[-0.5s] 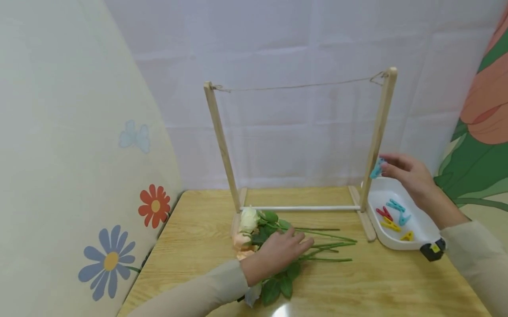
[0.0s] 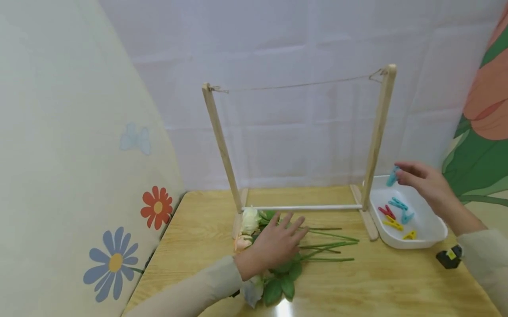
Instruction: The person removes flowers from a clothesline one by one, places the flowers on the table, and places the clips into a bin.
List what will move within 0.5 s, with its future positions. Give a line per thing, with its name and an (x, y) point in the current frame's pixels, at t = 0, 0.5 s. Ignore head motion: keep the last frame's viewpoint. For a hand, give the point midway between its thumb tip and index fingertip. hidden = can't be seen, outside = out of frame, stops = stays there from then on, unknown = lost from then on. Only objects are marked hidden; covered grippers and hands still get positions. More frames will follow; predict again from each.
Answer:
light blue clothespin: (392, 176) (404, 190)
left hand: (288, 238) (282, 227)
right hand: (375, 169) (388, 181)

